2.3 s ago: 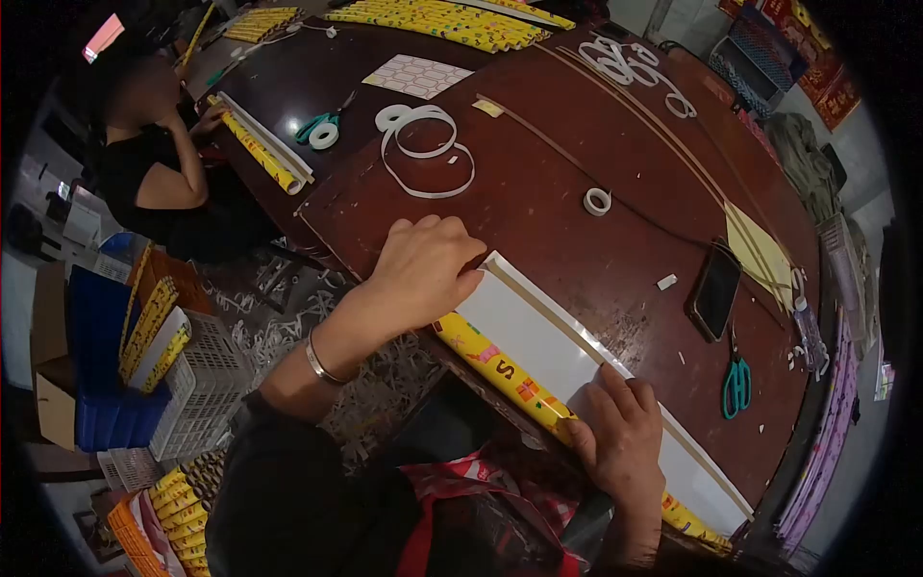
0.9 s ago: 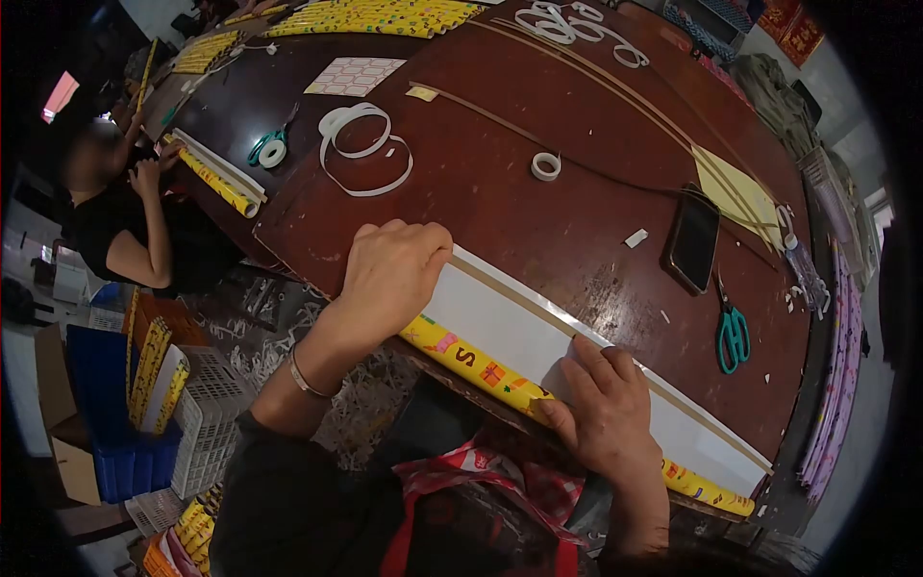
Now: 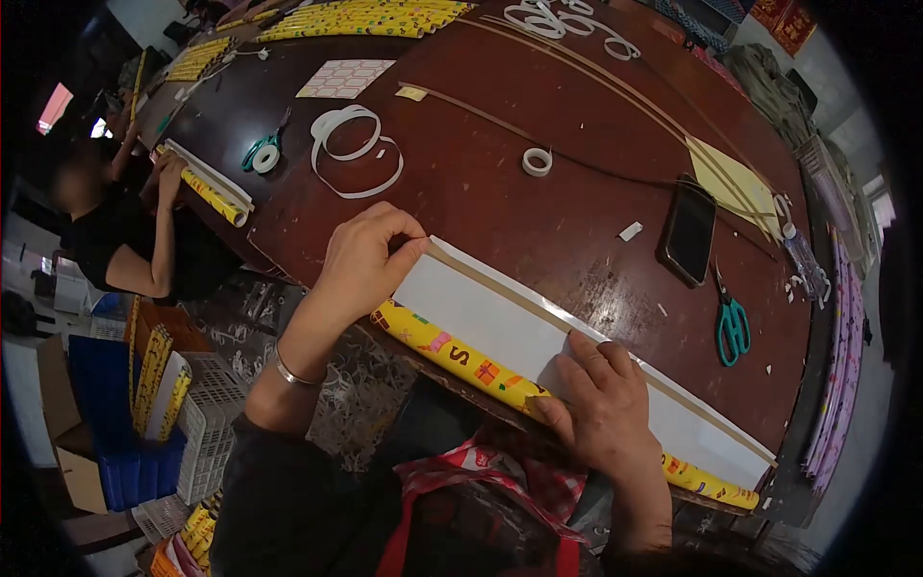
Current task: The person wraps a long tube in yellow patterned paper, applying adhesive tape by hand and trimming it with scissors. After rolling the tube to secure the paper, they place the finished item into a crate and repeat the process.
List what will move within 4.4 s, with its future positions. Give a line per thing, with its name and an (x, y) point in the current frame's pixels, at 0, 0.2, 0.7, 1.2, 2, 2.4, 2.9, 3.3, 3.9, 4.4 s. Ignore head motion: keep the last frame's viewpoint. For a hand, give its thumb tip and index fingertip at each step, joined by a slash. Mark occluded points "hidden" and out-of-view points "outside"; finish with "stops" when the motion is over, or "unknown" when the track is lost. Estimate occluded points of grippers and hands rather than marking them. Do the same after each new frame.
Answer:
yellow patterned paper tube: (545, 404) (545, 405) (546, 404) (544, 404) (550, 405) (576, 417) (579, 423) (608, 437) stops
left hand: (419, 243)/(411, 239) (416, 245)/(406, 240) (416, 244)/(407, 241) (458, 300)/(450, 270) (459, 341)/(428, 242) (457, 339)/(440, 249) (499, 410)/(520, 375) (458, 396)/(477, 362) (458, 393)/(481, 362) (450, 382)/(466, 346)
right hand: (540, 400)/(566, 363) (540, 401)/(566, 364) (539, 402)/(565, 365) (539, 402)/(565, 366) (540, 402)/(567, 366) (542, 401)/(570, 370) (543, 422)/(573, 391) (612, 463)/(643, 448) (617, 464)/(646, 448) (621, 466)/(651, 453)

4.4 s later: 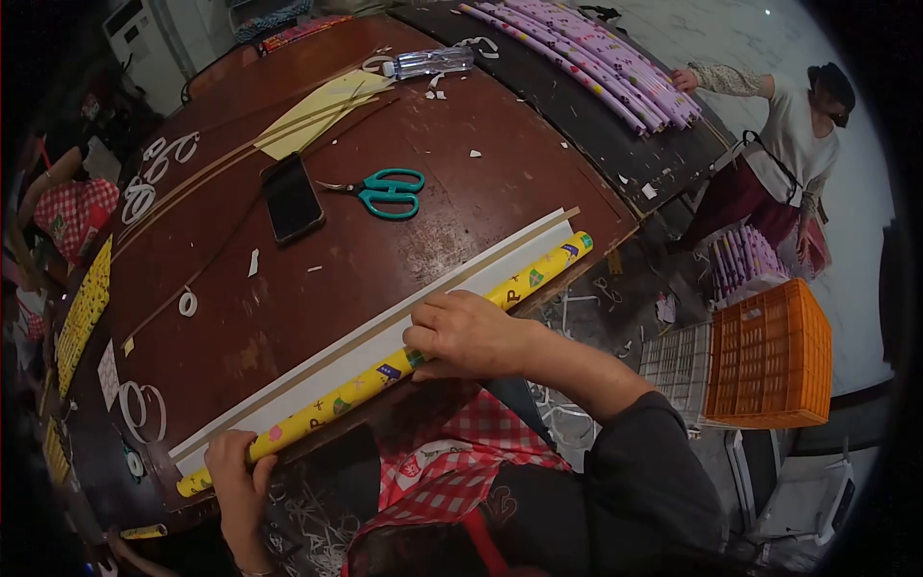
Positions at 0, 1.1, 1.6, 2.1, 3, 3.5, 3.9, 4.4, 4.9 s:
yellow patterned paper tube: (389, 371) (397, 361) (404, 375) (401, 379) (332, 374) (319, 379) (331, 373) (318, 379) (363, 357)
left hand: (275, 464)/(250, 440) (260, 456)/(241, 441) (268, 461)/(242, 443) (275, 470)/(257, 451) (333, 397)/(311, 361) (266, 438)/(227, 402) (200, 450)/(162, 434) (282, 423)/(257, 401) (278, 424)/(269, 414)
right hand: (423, 375)/(422, 343) (421, 378)/(428, 345) (426, 390)/(433, 357) (414, 397)/(413, 366) (391, 371)/(354, 347) (390, 366)/(355, 341) (388, 367)/(355, 339) (385, 368)/(351, 341) (376, 369)/(349, 340)

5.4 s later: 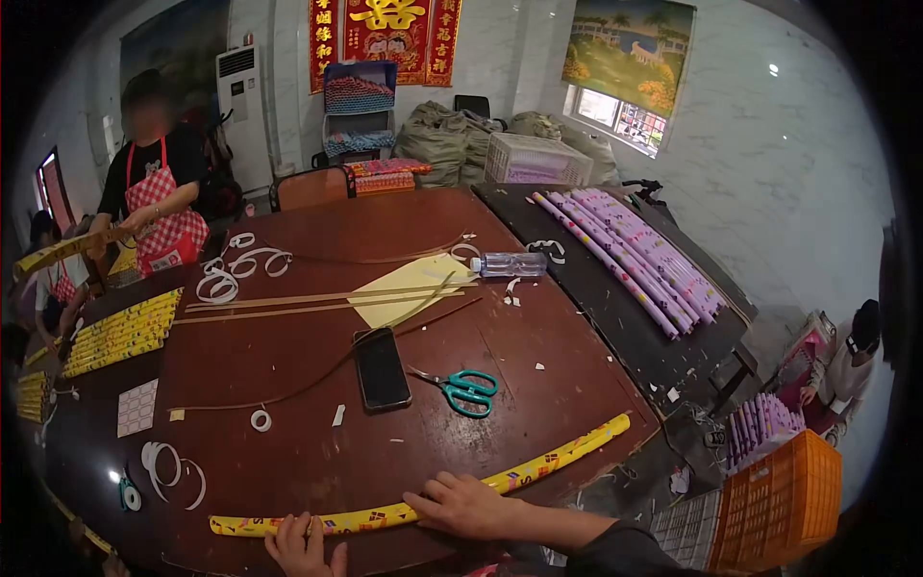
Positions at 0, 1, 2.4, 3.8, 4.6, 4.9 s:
yellow patterned paper tube: (425, 508) (493, 477) (464, 494) (407, 516) (405, 522) (409, 529)
left hand: (334, 519)/(310, 498) (360, 532)/(351, 508) (350, 536)/(340, 526) (356, 539)/(337, 524) (330, 529)/(317, 517) (362, 543)/(352, 538)
right hand: (425, 521)/(407, 496) (418, 528)/(417, 505) (409, 533)/(394, 517) (410, 526)/(390, 512) (422, 533)/(393, 519) (433, 536)/(408, 527)

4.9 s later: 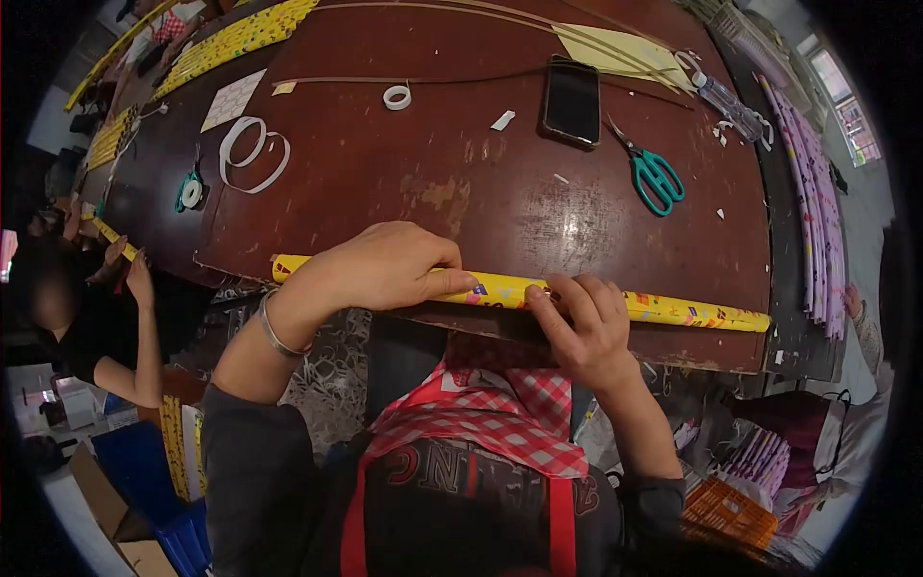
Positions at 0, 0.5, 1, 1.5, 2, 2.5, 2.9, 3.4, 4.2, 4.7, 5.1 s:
left hand: (462, 284)/(446, 274) (448, 302)/(453, 296) (455, 300)/(454, 292) (452, 307)/(452, 295) (463, 296)/(448, 295) (473, 289)/(452, 289) (490, 302)/(443, 292) (466, 303)/(456, 288) (461, 297)/(457, 291) (457, 280)/(453, 286) (443, 323)/(455, 289)
right hand: (546, 318)/(531, 289) (551, 329)/(533, 303) (550, 325)/(532, 301) (548, 326)/(531, 301) (548, 327)/(531, 300) (552, 325)/(535, 296) (551, 327)/(536, 298) (552, 324)/(538, 295) (553, 322)/(539, 296) (554, 324)/(539, 296) (507, 316)/(492, 275)

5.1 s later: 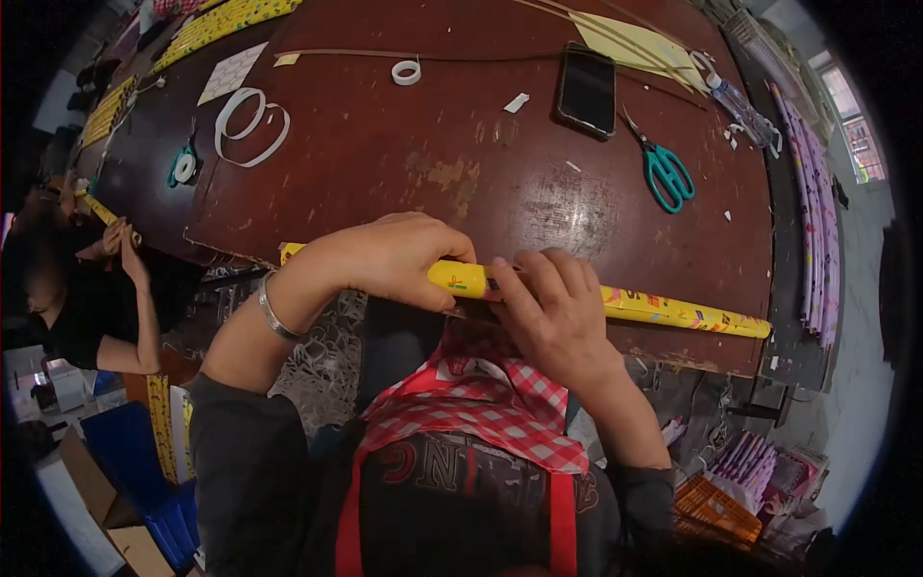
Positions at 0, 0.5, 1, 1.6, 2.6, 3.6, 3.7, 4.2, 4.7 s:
yellow patterned paper tube: (531, 288) (518, 284) (518, 283) (518, 282) (529, 286) (594, 296) (594, 296) (534, 275) (511, 261)
left hand: (447, 310)/(460, 275) (447, 305)/(458, 274) (450, 304)/(459, 273) (449, 302)/(460, 271) (450, 304)/(458, 271) (472, 275)/(453, 272) (468, 272)/(453, 267) (363, 248)/(361, 238) (479, 280)/(503, 234)
right hand: (513, 305)/(501, 262) (491, 310)/(475, 285) (492, 313)/(476, 282) (492, 311)/(481, 286) (521, 318)/(499, 284) (576, 331)/(577, 296) (587, 328)/(591, 295) (603, 316)/(603, 285) (589, 297)/(594, 268)

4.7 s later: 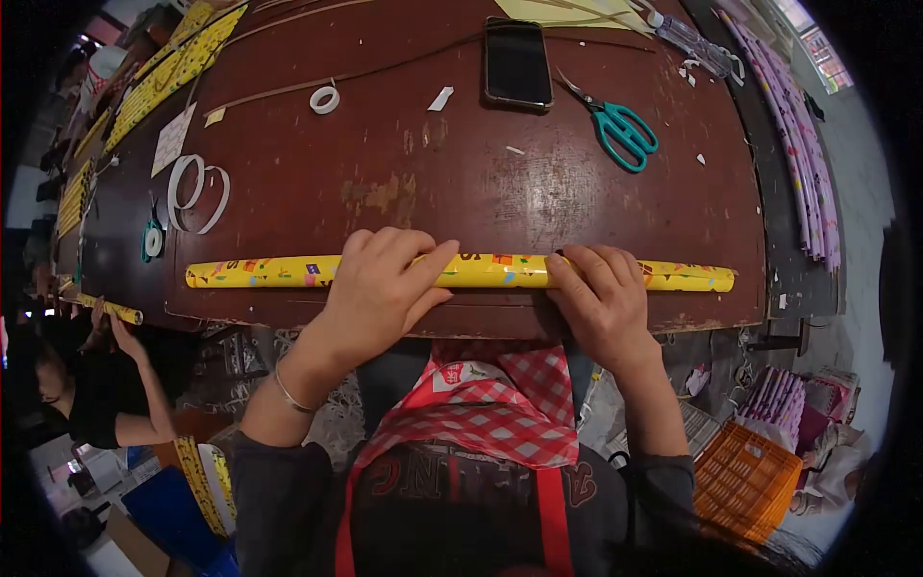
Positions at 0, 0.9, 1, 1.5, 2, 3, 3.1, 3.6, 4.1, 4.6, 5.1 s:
yellow patterned paper tube: (464, 270) (466, 272) (469, 272) (480, 275) (491, 276) (437, 274) (428, 275) (421, 277) (396, 279) (404, 280) (404, 280)
left hand: (437, 296)/(449, 245) (471, 294)/(490, 252) (475, 296)/(498, 258) (428, 298)/(447, 260) (515, 300)/(539, 259) (491, 300)/(514, 263) (473, 301)/(498, 263) (543, 304)/(568, 272) (481, 303)/(504, 272) (508, 304)/(544, 274) (508, 309)/(550, 288)
right hand: (559, 287)/(555, 258) (555, 290)/(552, 253) (558, 291)/(555, 255) (562, 301)/(549, 266) (570, 301)/(563, 267) (593, 303)/(590, 270) (592, 302)/(587, 271) (597, 305)/(590, 272) (612, 309)/(622, 279) (595, 308)/(612, 270) (594, 309)/(611, 273)

